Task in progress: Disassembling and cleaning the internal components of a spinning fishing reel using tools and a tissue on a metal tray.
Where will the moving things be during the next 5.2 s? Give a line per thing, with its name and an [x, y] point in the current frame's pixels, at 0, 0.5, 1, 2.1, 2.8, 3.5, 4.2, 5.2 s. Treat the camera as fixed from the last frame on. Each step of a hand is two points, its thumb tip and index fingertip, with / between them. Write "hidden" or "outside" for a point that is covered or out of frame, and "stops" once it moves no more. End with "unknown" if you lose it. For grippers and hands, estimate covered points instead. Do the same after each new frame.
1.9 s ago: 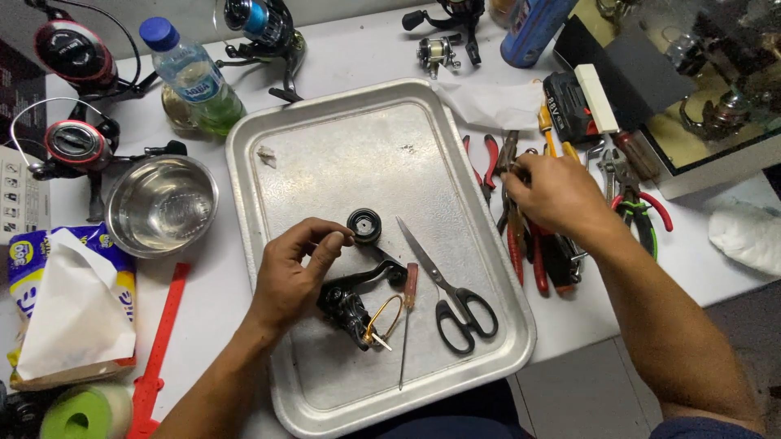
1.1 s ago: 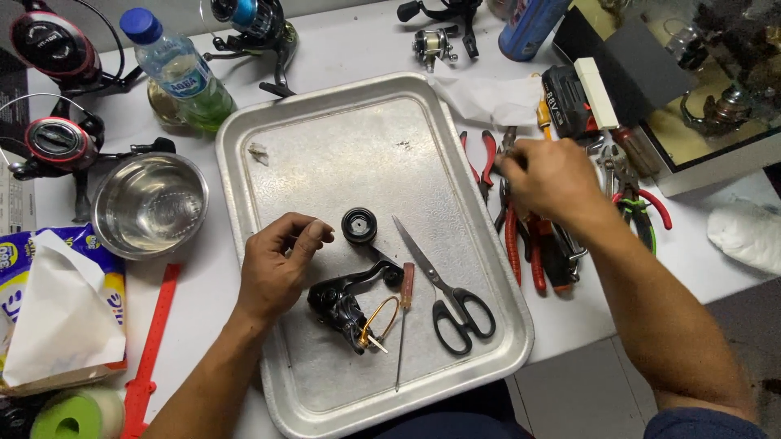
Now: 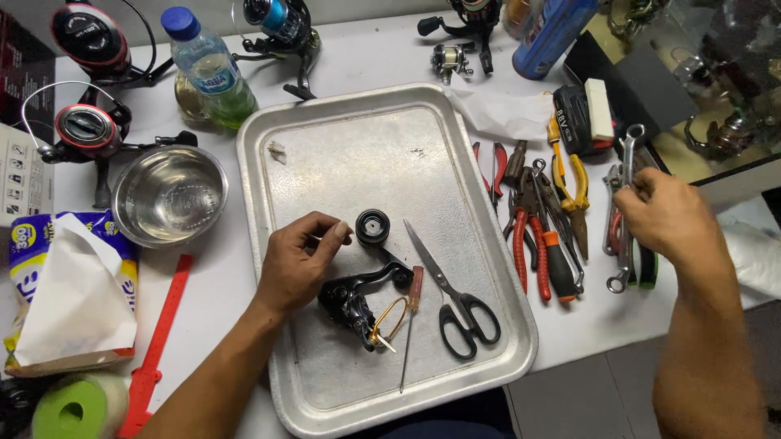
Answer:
black reel spool: [372, 227] [372, 227] [372, 227] [354, 234] [352, 236] [348, 237] [349, 228] [344, 228]
metal tweezers: hidden hidden hidden [401, 207] [383, 228] [380, 227] [479, 127] [471, 86]
loose white tissue: [503, 112] [503, 112] [503, 112] [503, 112] [503, 112] [503, 112] [503, 112] [460, 90]
silver ring wrench: [625, 209] [530, 214] [512, 195] stops
left hand: [346, 228]/[347, 238] [348, 227]/[348, 222] [372, 256]/[360, 200] [369, 255]/[356, 207] [372, 256]/[348, 210] [349, 262]/[358, 213] [363, 248]/[354, 203] [328, 208]/[324, 198]
right hand: [623, 194]/[635, 191] [516, 202]/[531, 196] [455, 212]/[438, 202] [398, 220]/[384, 194] [383, 241]/[385, 227] [384, 232]/[381, 221] [472, 136]/[476, 125] [457, 100]/[463, 91]

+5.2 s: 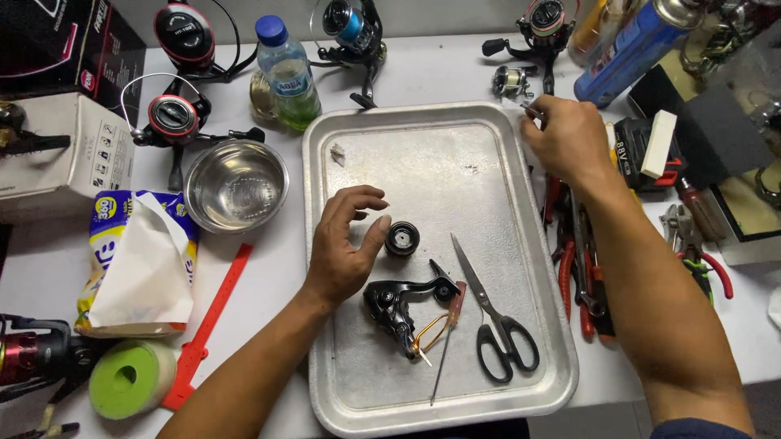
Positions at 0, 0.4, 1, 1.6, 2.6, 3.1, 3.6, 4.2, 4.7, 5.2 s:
metal tweezers: [535, 112] [447, 234] [424, 243] [436, 252] [426, 272] [438, 234] [435, 248] [433, 253] [431, 246] [429, 254]
loose white tissue: [522, 115] [414, 234] [407, 236] [407, 228] [410, 232] [393, 219] [418, 226] [392, 221] [419, 222] [418, 243]
left hand: [390, 218]/[386, 208] [420, 263]/[412, 228] [407, 251]/[399, 233] [394, 252]/[371, 227] [406, 270]/[409, 268] [386, 243]/[380, 232] [410, 262]/[402, 245] [364, 222]/[333, 198] [403, 261]/[392, 239] [417, 265]/[413, 250]
right hand: [519, 124]/[525, 116] [437, 242]/[427, 229] [433, 246]/[416, 224] [433, 260]/[429, 251] [432, 269]/[423, 276] [452, 238]/[438, 233] [437, 256]/[431, 256] [439, 259]/[435, 261] [437, 251]/[424, 246] [434, 254]/[426, 253]

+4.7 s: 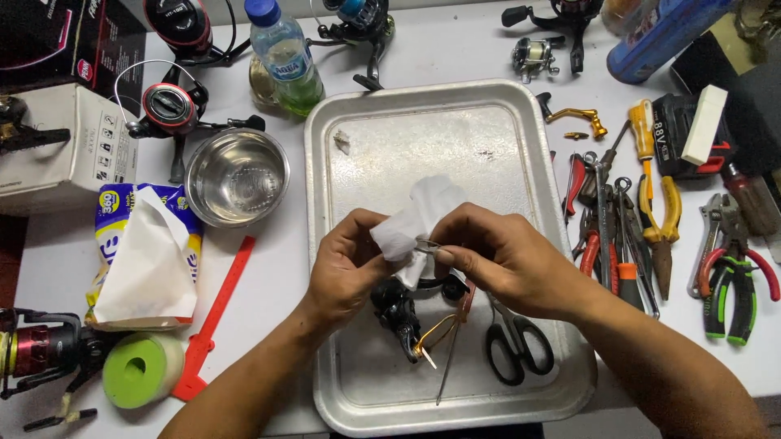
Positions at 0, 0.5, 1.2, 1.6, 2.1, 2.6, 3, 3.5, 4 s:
metal tweezers: [433, 246] [431, 255] [434, 259] [437, 279] [444, 255] [448, 256] [427, 248] [429, 247] [493, 173]
loose white tissue: [415, 226] [409, 252] [412, 235] [415, 257] [398, 234] [407, 218] [405, 225] [409, 214] [376, 221]
left hand: [405, 260]/[393, 236] [418, 266]/[414, 249] [411, 261]/[409, 246] [417, 268]/[422, 258] [387, 249]/[383, 234] [408, 253]/[418, 254] [396, 251]/[403, 250] [376, 251]/[401, 243] [374, 221]/[373, 197]
right hand: [439, 252]/[426, 245] [436, 255]/[428, 253] [435, 263]/[429, 266] [442, 274]/[438, 282] [458, 259]/[453, 260] [442, 272]/[441, 258] [441, 251]/[439, 258] [443, 248]/[448, 259] [504, 188]/[510, 177]

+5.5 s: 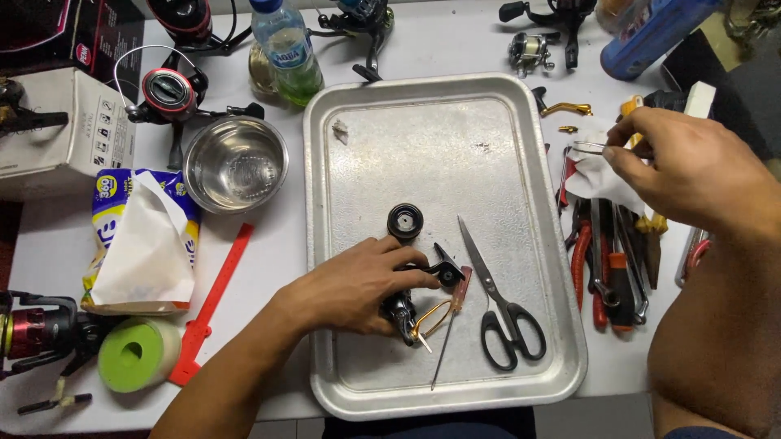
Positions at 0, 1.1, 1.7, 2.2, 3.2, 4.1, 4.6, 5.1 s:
black reel spool: [405, 221] [405, 221] [405, 221] [405, 221] [399, 225] [393, 227] [427, 212] [417, 216]
metal tweezers: [598, 149] [448, 260] [493, 220] [506, 247] [496, 184] [521, 103] [465, 178] [453, 214]
small black drag knob: [448, 276] [447, 277] [471, 226] [464, 246] [471, 180] [495, 105] stops
black spinning reel body with gold bail: [399, 307] [378, 314] stops
left hand: [405, 343]/[441, 287] [380, 372]/[402, 283] [376, 326]/[393, 263] [387, 278]/[366, 245] [405, 245]/[402, 203] [404, 251]/[396, 206] [441, 238]/[432, 189] [424, 249]/[433, 203]
right hand: [613, 156]/[620, 148] [456, 295]/[462, 272] [482, 253]/[478, 206] [477, 273]/[458, 233] [479, 202]/[475, 169] [506, 129]/[520, 102] [479, 176]/[455, 169] [450, 221]/[441, 201]

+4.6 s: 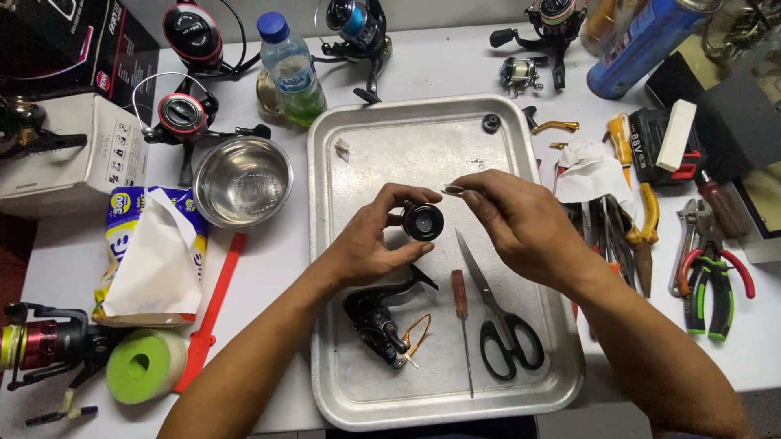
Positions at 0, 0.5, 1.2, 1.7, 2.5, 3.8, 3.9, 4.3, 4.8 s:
black reel spool: [421, 222] [413, 232] [408, 233] [409, 228] [416, 232] [415, 239] [414, 238] [413, 229] [415, 228]
metal tweezers: [456, 190] [446, 224] [442, 234] [449, 232] [443, 226] [439, 230] [438, 230] [437, 237] [437, 240]
left hand: [436, 248]/[426, 202] [419, 258]/[427, 214] [396, 251]/[426, 212] [395, 235]/[430, 208] [409, 247]/[431, 215] [411, 255]/[439, 230] [409, 253]/[437, 227] [412, 252]/[437, 214] [415, 252]/[436, 212]
right hand: [469, 188]/[447, 182] [444, 231]/[434, 212] [442, 238]/[436, 225] [452, 239]/[450, 214] [442, 228]/[440, 220] [441, 230]/[434, 225] [439, 229]/[433, 222] [437, 239]/[431, 228] [437, 242]/[432, 233]

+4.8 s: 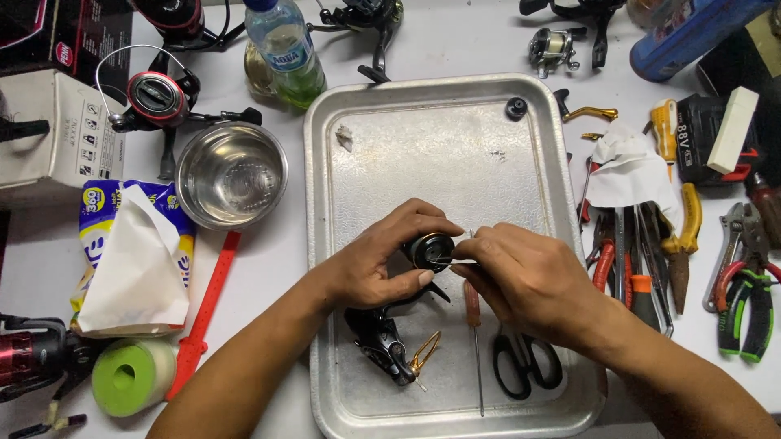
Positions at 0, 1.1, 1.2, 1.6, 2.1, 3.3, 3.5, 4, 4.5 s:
black reel spool: [431, 250] [430, 235] [430, 234] [418, 236] [418, 232] [409, 215] stops
metal tweezers: [456, 262] [462, 250] [461, 248] [482, 241] [475, 228] [461, 253] [475, 233] [509, 244] [516, 251]
loose white tissue: [628, 169] [628, 169] [628, 169] [628, 169] [628, 169] [628, 169] [628, 169] [628, 169] [618, 185]
thin wire retaining clip: hidden hidden hidden [462, 233] [454, 220] [440, 249] [439, 246] [437, 234] [436, 233]
left hand: [430, 276]/[456, 228] [433, 265]/[443, 209] [433, 262]/[441, 207] [428, 263]/[441, 207] [438, 261]/[437, 214] [432, 248]/[432, 241] [429, 244]/[426, 239] [425, 236]/[423, 232] [423, 235]/[421, 236]
right hand: [455, 264]/[451, 253] [454, 253]/[455, 248] [454, 252]/[454, 244] [494, 237]/[476, 238] [488, 225]/[469, 227] [469, 244]/[463, 257] [484, 229]/[476, 226] [529, 242]/[533, 221] [617, 177]/[652, 173]

